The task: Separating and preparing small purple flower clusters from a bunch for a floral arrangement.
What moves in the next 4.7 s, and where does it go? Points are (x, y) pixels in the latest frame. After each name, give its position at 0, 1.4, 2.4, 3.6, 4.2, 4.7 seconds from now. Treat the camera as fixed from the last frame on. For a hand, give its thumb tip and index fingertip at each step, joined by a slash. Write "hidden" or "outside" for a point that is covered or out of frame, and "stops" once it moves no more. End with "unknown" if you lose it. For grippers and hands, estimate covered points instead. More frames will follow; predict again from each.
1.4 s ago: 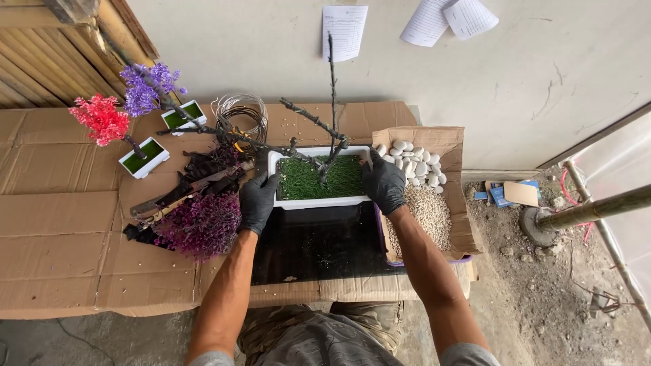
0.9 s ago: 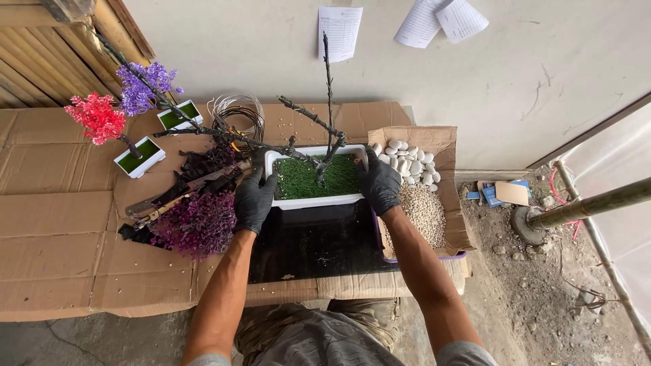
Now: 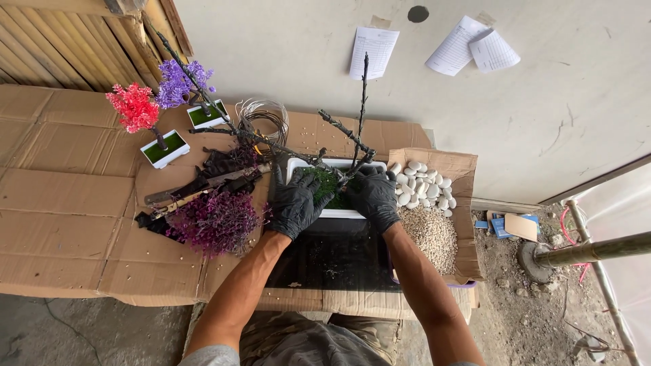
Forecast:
left hand: (333, 199)/(320, 173) (238, 207)/(216, 183) (205, 203)/(201, 194) (210, 232)/(193, 219) (221, 246)/(212, 238) (219, 247)/(214, 241)
right hand: (346, 192)/(347, 174) (357, 176)/(364, 166) (378, 178)/(386, 168) (263, 229)/(265, 229) (351, 252)/(349, 251) (361, 268)/(375, 256)

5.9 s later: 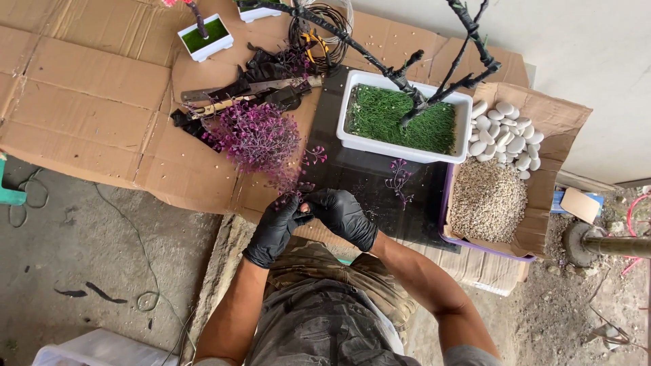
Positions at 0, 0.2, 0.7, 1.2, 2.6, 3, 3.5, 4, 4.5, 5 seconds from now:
small bunch of purple flower sprigs: (289, 187) (293, 192) (293, 177) (298, 178) (316, 178) (319, 185) (318, 185) (318, 189) stops
purple flower sprig: hidden hidden hidden hidden (356, 184) (348, 187) (403, 185) (421, 187) stops
left hand: (298, 194)/(301, 188) (311, 194)/(304, 187) (307, 197)/(302, 186) (290, 182)/(283, 174) (327, 201)/(323, 189) (326, 194)/(321, 178) (326, 195)/(326, 185) (322, 201)/(322, 190) (319, 202)/(320, 193) (326, 202)/(325, 196)
right hand: (296, 207)/(296, 203) (310, 205)/(311, 200) (311, 208)/(314, 206) (324, 211)/(323, 214) (369, 213)/(370, 212) (347, 218)/(350, 216) (407, 214)/(403, 216) (421, 216)/(421, 215) (394, 210)/(400, 216) (354, 228)/(355, 236)

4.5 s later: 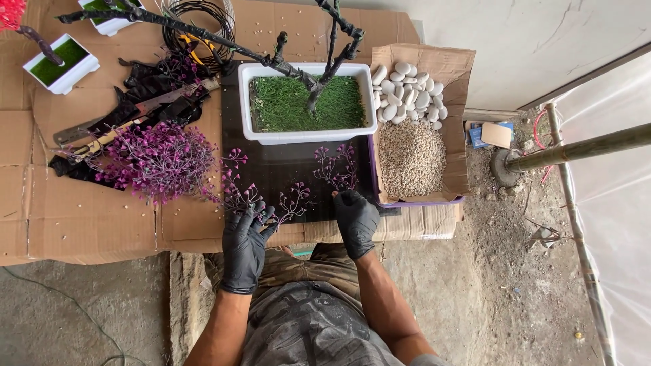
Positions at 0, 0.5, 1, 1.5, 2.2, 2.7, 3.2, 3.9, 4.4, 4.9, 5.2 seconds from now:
small bunch of purple flower sprigs: (245, 198) (244, 199) (249, 202) (254, 200) (268, 191) (272, 185) (284, 182) (263, 203) (278, 190) (279, 193) (264, 186)
purple flower sprig: (292, 201) (298, 195) (314, 182) (301, 169) stops
purple flower sprig: hidden hidden hidden hidden hidden hidden hidden hidden (292, 192) (330, 174) (339, 167)
left hand: (251, 210)/(251, 201) (258, 208)/(256, 203) (290, 232)/(275, 204) (279, 218)/(272, 208) (291, 219)/(286, 211) (286, 221)/(277, 210) (288, 221)/(285, 205) (281, 226)/(275, 212) (274, 215)/(275, 207) (268, 218)/(268, 208) (261, 216)/(257, 206)
right hand: (332, 193)/(339, 197) (295, 225)/(299, 232) (300, 209)/(301, 212) (296, 204)/(304, 201) (287, 217)/(287, 215) (280, 219)/(283, 214) (283, 216)/(292, 218) (287, 219)/(288, 228) (301, 213)/(297, 221) (328, 210)/(331, 212) (344, 196)/(345, 196)

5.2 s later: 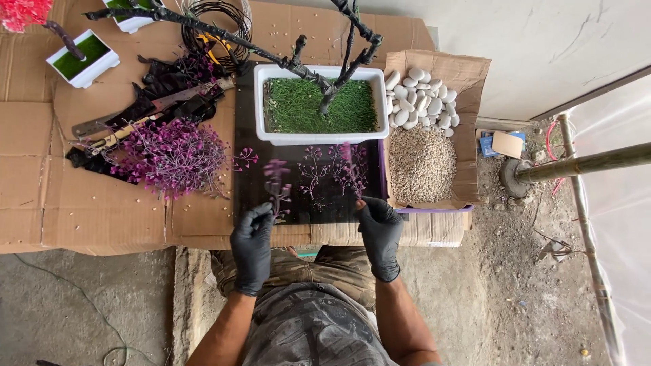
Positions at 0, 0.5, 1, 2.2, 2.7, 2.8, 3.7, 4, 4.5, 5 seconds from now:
small bunch of purple flower sprigs: (277, 186) (295, 187) (321, 179) (343, 172) stops
small bunch of purple flower sprigs: hidden hidden hidden hidden (148, 138) (150, 143) (232, 185) (237, 184) (240, 183) (232, 182)
left hand: (272, 215)/(269, 205) (286, 214)/(282, 203) (314, 210)/(311, 198) (174, 176)/(162, 162) (156, 165)/(148, 160) (160, 171)/(147, 163) (233, 202)/(223, 200) (239, 202)/(228, 202) (244, 201)/(234, 201) (242, 201)/(231, 197)
right hand: (355, 200)/(356, 199) (365, 190)/(367, 188) (316, 209)/(318, 214) (321, 228)/(323, 215) (320, 246)/(318, 235) (313, 245)/(306, 235) (230, 221)/(237, 222) (230, 224)/(237, 226) (238, 219)/(243, 223) (270, 207)/(270, 206)

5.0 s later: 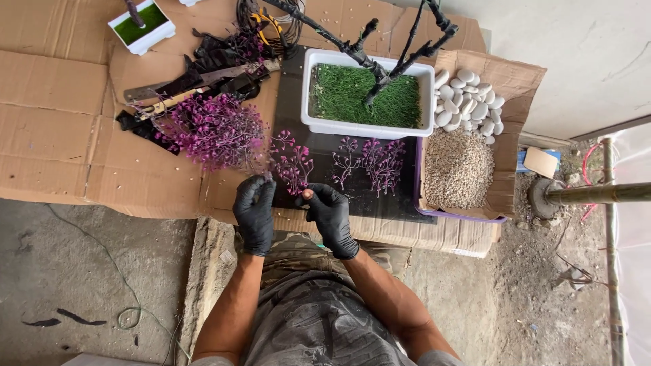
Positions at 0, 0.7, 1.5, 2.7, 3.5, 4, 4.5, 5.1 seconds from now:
small bunch of purple flower sprigs: (267, 160) (289, 172) (291, 161) (278, 177) (260, 188) (278, 171) (279, 169) (300, 180)
purple flower sprig: (294, 170) (317, 180) (363, 158) (352, 158) stops
purple flower sprig: hidden hidden hidden hidden (280, 196) (330, 164) (324, 157) (330, 164)
left hand: (273, 180)/(264, 174) (287, 188)/(288, 180) (310, 183)/(303, 173) (277, 189)/(268, 193) (253, 186)/(248, 181) (280, 186)/(273, 180) (276, 191)/(271, 184) (291, 190)/(288, 183)
right hand: (301, 189)/(301, 189) (328, 202)/(327, 202) (355, 187)/(357, 179) (289, 196)/(297, 194) (290, 214)/(292, 212) (339, 174)/(341, 179) (328, 158)/(331, 163) (326, 178)/(329, 167)

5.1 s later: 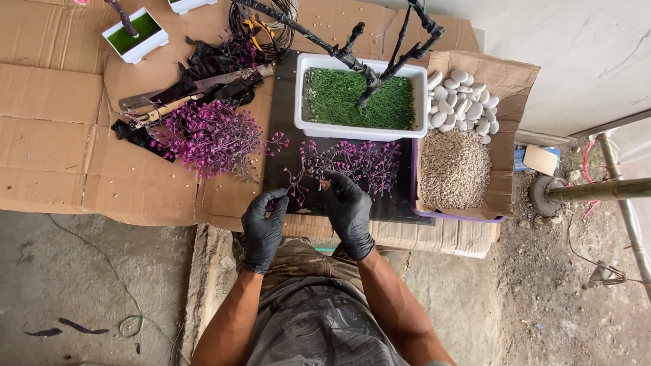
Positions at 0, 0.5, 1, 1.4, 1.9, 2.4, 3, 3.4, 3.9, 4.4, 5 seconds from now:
large heap of purple flower sprigs: (209, 137) (209, 137) (209, 137) (209, 137) (209, 137) (207, 132) (186, 132) (193, 135) (193, 135) (193, 135) (186, 128)
small bunch of purple flower sprigs: (296, 187) (302, 219) (304, 222) (303, 223) (315, 195) (350, 170) stops
purple flower sprig: hidden hidden hidden hidden hidden hidden hidden (204, 107) (278, 172) (285, 158) (291, 153)
left hand: (287, 196)/(284, 190) (296, 210)/(297, 207) (295, 213)/(294, 210) (297, 213)/(296, 210) (273, 192)/(274, 177) (250, 156)/(247, 139) (238, 135)/(233, 131) (221, 114)/(208, 105) (277, 175)/(271, 171) (253, 176)/(244, 169) (241, 142)/(216, 121)
right hand: (323, 184)/(325, 173) (328, 226)/(317, 220) (323, 235)/(321, 227) (322, 228)/(318, 223) (331, 228)/(330, 226) (354, 194)/(357, 192) (349, 211)/(352, 213) (325, 207)/(327, 202) (287, 200)/(289, 199) (290, 186)/(297, 185) (291, 198)/(299, 202)

